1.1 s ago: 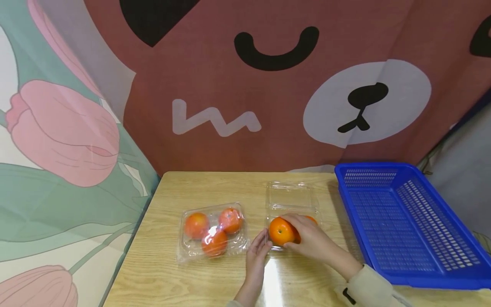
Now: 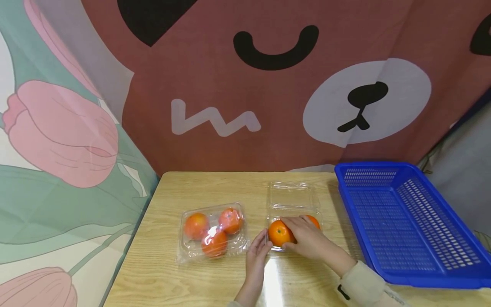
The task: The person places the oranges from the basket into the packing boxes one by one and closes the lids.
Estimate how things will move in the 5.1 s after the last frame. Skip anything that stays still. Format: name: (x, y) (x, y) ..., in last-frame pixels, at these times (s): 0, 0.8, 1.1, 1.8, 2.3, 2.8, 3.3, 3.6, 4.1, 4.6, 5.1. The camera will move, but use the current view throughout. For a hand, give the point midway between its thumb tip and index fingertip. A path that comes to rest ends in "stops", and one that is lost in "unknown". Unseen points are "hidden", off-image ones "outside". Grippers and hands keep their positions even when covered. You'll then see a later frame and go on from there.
clear plastic clamshell box: (294, 218) (294, 218) (294, 218) (295, 219) (295, 217) (296, 215) (297, 221) (297, 228) (297, 231) stops
right hand: (283, 232) (294, 201) (302, 191) (317, 196) (319, 195) (324, 197) (326, 210) (328, 221) (327, 240) (330, 246) (330, 244)

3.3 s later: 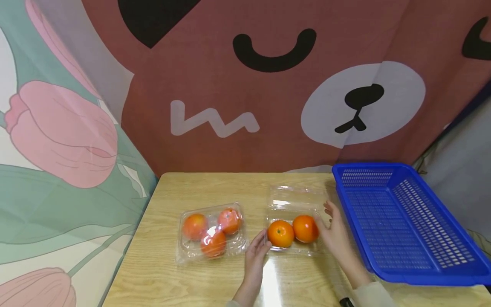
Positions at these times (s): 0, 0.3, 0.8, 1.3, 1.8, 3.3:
clear plastic clamshell box: (295, 221) (295, 228) (295, 230) stops
left hand: (270, 236) (270, 236) (270, 236) (268, 235) (267, 236) (273, 248)
right hand: (324, 209) (326, 220) (325, 240) (328, 245) (328, 243) (328, 248)

